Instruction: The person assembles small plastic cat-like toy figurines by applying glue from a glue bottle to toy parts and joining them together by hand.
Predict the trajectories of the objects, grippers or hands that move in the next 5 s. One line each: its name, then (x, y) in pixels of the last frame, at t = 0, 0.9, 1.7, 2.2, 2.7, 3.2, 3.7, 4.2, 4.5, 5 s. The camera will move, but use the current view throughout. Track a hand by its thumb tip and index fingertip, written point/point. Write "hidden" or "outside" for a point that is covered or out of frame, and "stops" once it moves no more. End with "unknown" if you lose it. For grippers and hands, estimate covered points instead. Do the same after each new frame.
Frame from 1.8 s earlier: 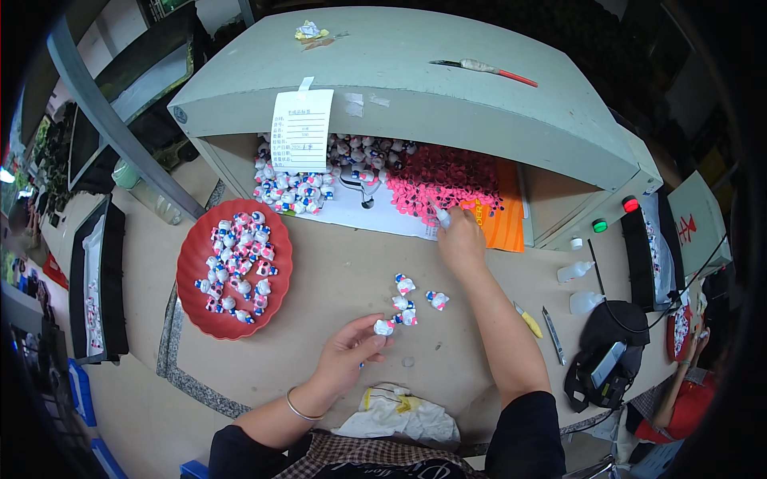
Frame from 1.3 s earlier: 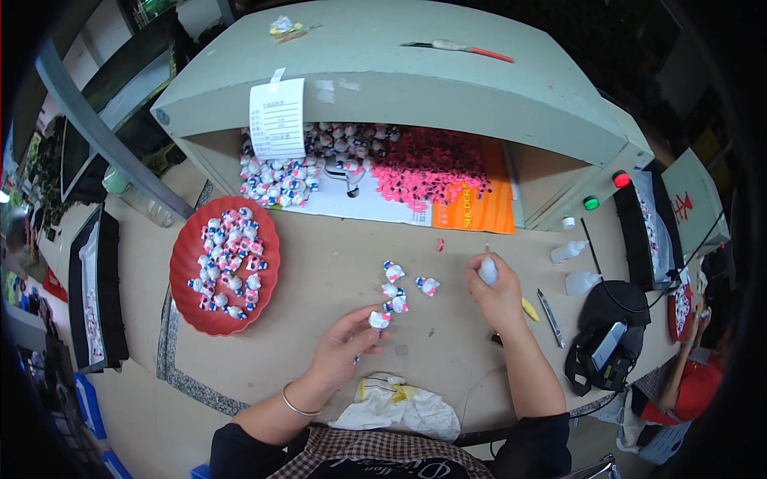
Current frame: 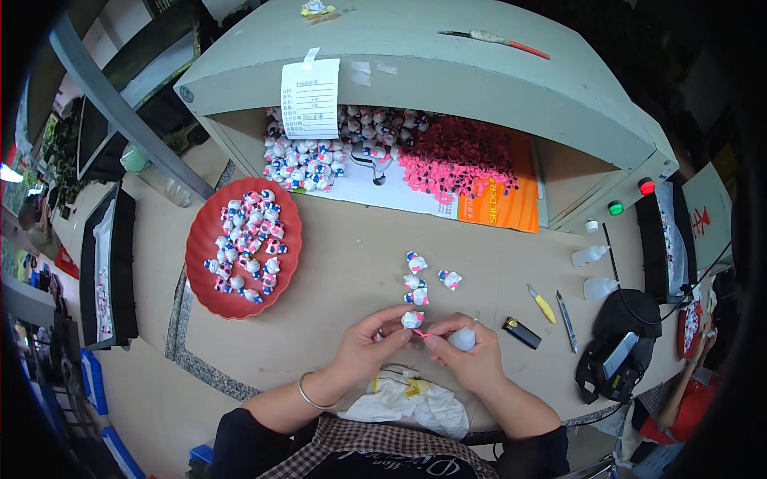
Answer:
clear plastic glue bottle: (461, 340) (444, 331) (464, 315) (462, 306) (462, 310) (460, 326) (462, 332) stops
white cat figurine: (412, 320) (410, 324) (298, 259) hidden hidden hidden hidden hidden hidden hidden
white cat figurine: hidden hidden (312, 308) (395, 315) (395, 322) (401, 313) stops
left hand: (406, 335)/(411, 307) (402, 331)/(410, 311) (299, 273)/(324, 265) (389, 314)/(401, 298) (386, 313)/(399, 303) (395, 324)/(402, 297) stops
right hand: (432, 337)/(434, 329) (415, 333)/(417, 321) (435, 319)/(442, 299) (449, 315)/(450, 287) (457, 324)/(459, 295) (460, 333)/(467, 317) (461, 337)/(468, 322) (461, 337)/(469, 322) (463, 336)/(472, 322) (458, 338)/(467, 325)

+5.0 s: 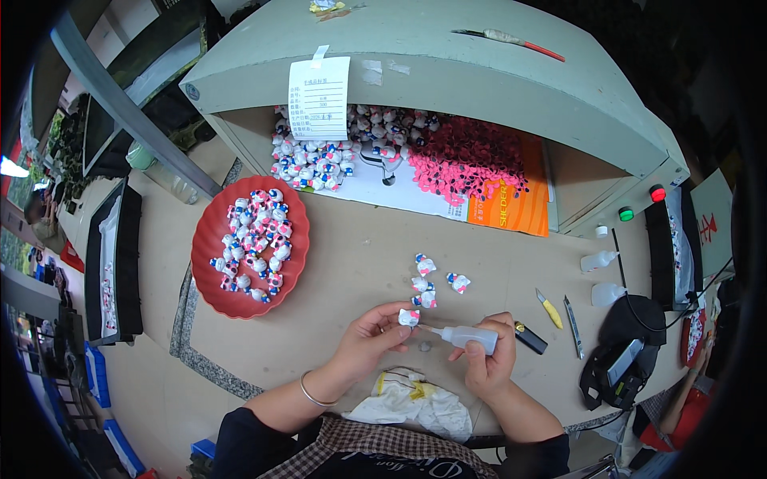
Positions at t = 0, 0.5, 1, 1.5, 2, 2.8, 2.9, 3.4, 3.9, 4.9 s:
clear plastic glue bottle: (471, 339) (468, 337) (473, 338) (501, 253) (477, 234) (455, 324) (452, 326) (446, 330) (504, 287) (440, 337)
white cat figurine: (409, 317) (413, 320) (409, 317) (407, 316) (407, 316) (418, 326) (416, 324) (410, 323) (288, 261) (288, 261)
white cat figurine: (424, 265) (424, 265) (424, 265) (424, 265) (424, 265) (424, 265) (424, 265) (424, 265) (424, 265) (414, 322)
white cat figurine: (422, 284) (422, 284) (422, 284) (422, 284) (422, 284) (422, 284) (422, 284) (422, 284) (422, 284) (398, 331)
white cat figurine: (424, 299) (424, 299) (424, 299) (424, 299) (424, 299) (424, 299) (424, 299) (424, 299) (424, 299) (397, 350)
left hand: (405, 330)/(410, 305) (409, 334)/(415, 307) (409, 333)/(412, 303) (407, 332)/(410, 304) (404, 331)/(407, 302) (411, 339)/(421, 314) (408, 335)/(419, 311) (397, 328)/(408, 306) (418, 305)/(409, 270) (417, 326)/(429, 312)
right hand: (465, 343)/(474, 331) (462, 342)/(473, 329) (465, 342)/(475, 331) (484, 255)/(486, 240) (471, 241)/(472, 232) (426, 330)/(431, 327) (426, 328)/(429, 322) (422, 334)/(427, 323) (493, 290)/(502, 263) (427, 343)/(432, 315)

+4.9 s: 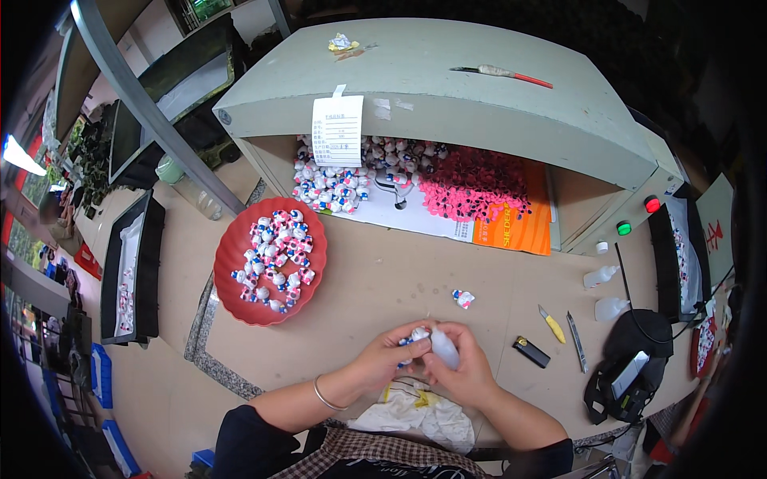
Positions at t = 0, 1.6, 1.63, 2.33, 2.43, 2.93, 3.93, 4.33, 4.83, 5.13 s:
clear plastic glue bottle: (443, 347) (469, 338) (469, 339) (472, 337) (474, 338) (473, 342) (469, 343) (502, 308) (458, 226) (471, 241)
white cat figurine: (421, 334) (415, 322) stops
white cat figurine: (405, 342) (391, 332) stops
left hand: (422, 337)/(435, 326) (409, 331)/(417, 313) stops
right hand: (431, 352)/(436, 327) (468, 343)/(476, 329) (468, 343)/(476, 329) (470, 341)/(479, 330) (470, 341)/(479, 330) (472, 344)/(478, 335) (465, 345)/(476, 336) (495, 314)/(505, 303) (461, 236)/(466, 225) (471, 249)/(477, 241)

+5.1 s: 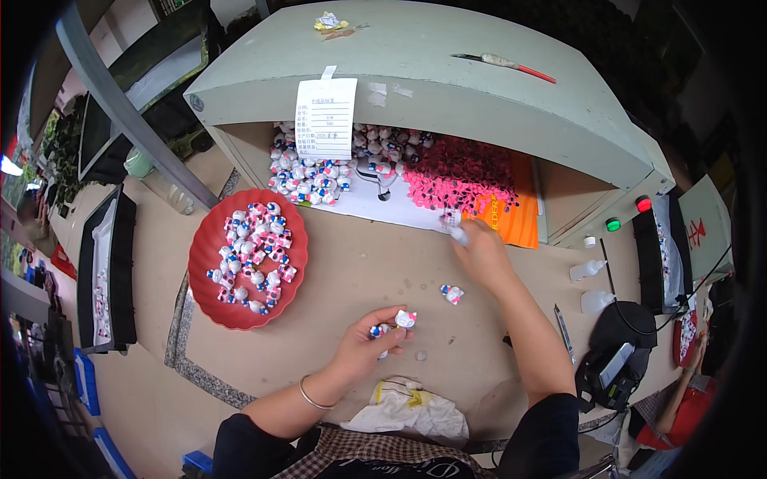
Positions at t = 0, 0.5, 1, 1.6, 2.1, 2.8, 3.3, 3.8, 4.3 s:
clear plastic glue bottle: (458, 234) (454, 333) (447, 330) (446, 340) (442, 335) (438, 333) (460, 309) (494, 313) (470, 337)
white cat figurine: (382, 354) hidden hidden hidden (385, 356) (384, 353) (365, 341) (386, 359) (381, 356)
white cat figurine: (452, 293) (452, 293) (452, 293) (452, 293) (452, 293) (452, 293) (442, 301) (412, 328) (407, 321)
left hand: (400, 333)/(404, 309) (410, 341)/(413, 317) (407, 338)/(412, 316) (405, 337)/(413, 317) (404, 333)/(412, 316) (401, 329)/(408, 313) (375, 307)/(390, 301) (408, 337)/(418, 318) (398, 330)/(406, 310)
right hand: (458, 242)/(464, 234) (426, 339)/(429, 337) (421, 334)/(424, 327) (418, 337)/(421, 327) (417, 336)/(423, 327) (416, 334)/(421, 324) (449, 314)/(451, 296) (480, 328)/(486, 302) (466, 342)/(473, 329)

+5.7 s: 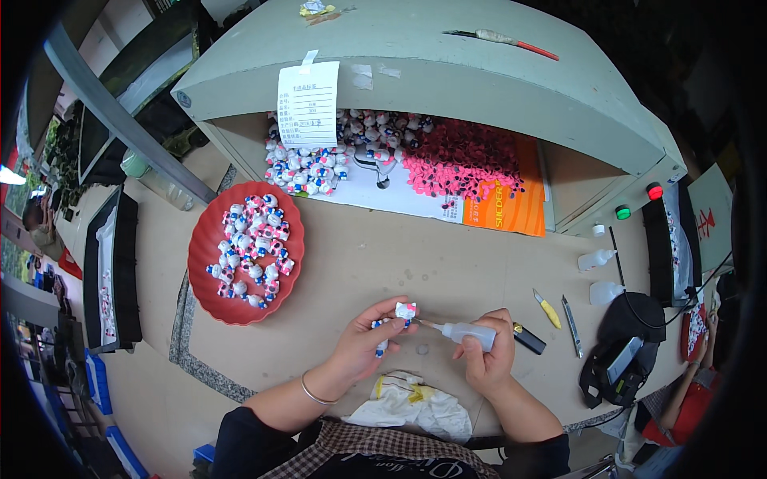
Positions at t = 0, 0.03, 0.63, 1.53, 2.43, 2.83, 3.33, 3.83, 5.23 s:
clear plastic glue bottle: (470, 334) (470, 334) (466, 332) (474, 331) (468, 223) (467, 329) (453, 321) (449, 332) (453, 325)
white cat figurine: (379, 323) (379, 323) (382, 327) (381, 324) (377, 322) (388, 329) (387, 329) (389, 328) (407, 324)
white cat figurine: (406, 311) (406, 311) (411, 313) (408, 311) (404, 310) (416, 318) (415, 320) (416, 324) hidden
left hand: (398, 321)/(403, 299) (398, 321)/(404, 299) (402, 326)/(408, 301) (401, 325)/(405, 299) (397, 323)/(401, 298) (410, 333)/(415, 306) stops
right hand: (466, 337)/(474, 326) (466, 337)/(474, 326) (466, 336)/(472, 324) (471, 335)/(477, 325) (468, 228)/(466, 217) (437, 334)/(440, 329) (424, 326)/(428, 319) (421, 334)/(430, 327) (449, 332)/(448, 300)

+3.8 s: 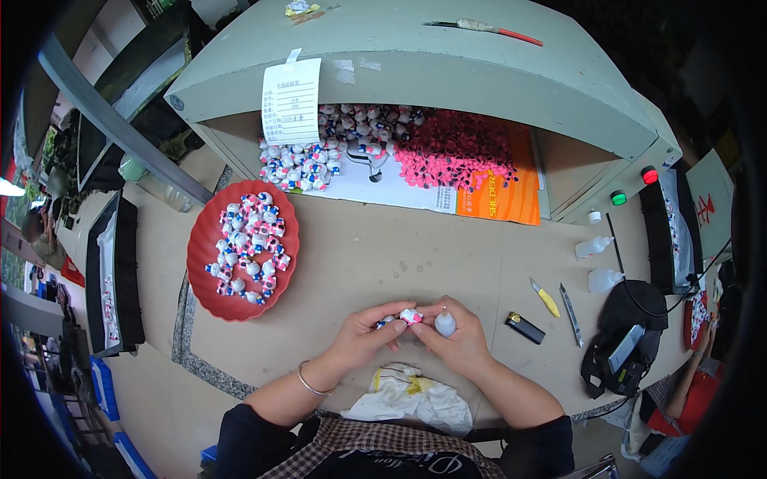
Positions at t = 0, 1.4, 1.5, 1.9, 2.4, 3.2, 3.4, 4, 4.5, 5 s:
clear plastic glue bottle: (445, 323) (448, 315) (444, 313) (481, 324) (467, 321) (463, 321) (464, 322) (467, 325) (466, 323) (461, 326)
white cat figurine: (385, 321) (402, 316) (406, 325) (404, 313) (401, 307) stops
right hand: (416, 326)/(426, 319) (443, 323)/(442, 291) (441, 322)/(441, 291) (491, 321)/(488, 308) (463, 326)/(470, 311) (459, 325)/(469, 311) (460, 326)/(469, 312) (460, 327)/(471, 316) (463, 326)/(471, 314) (456, 328)/(468, 317)

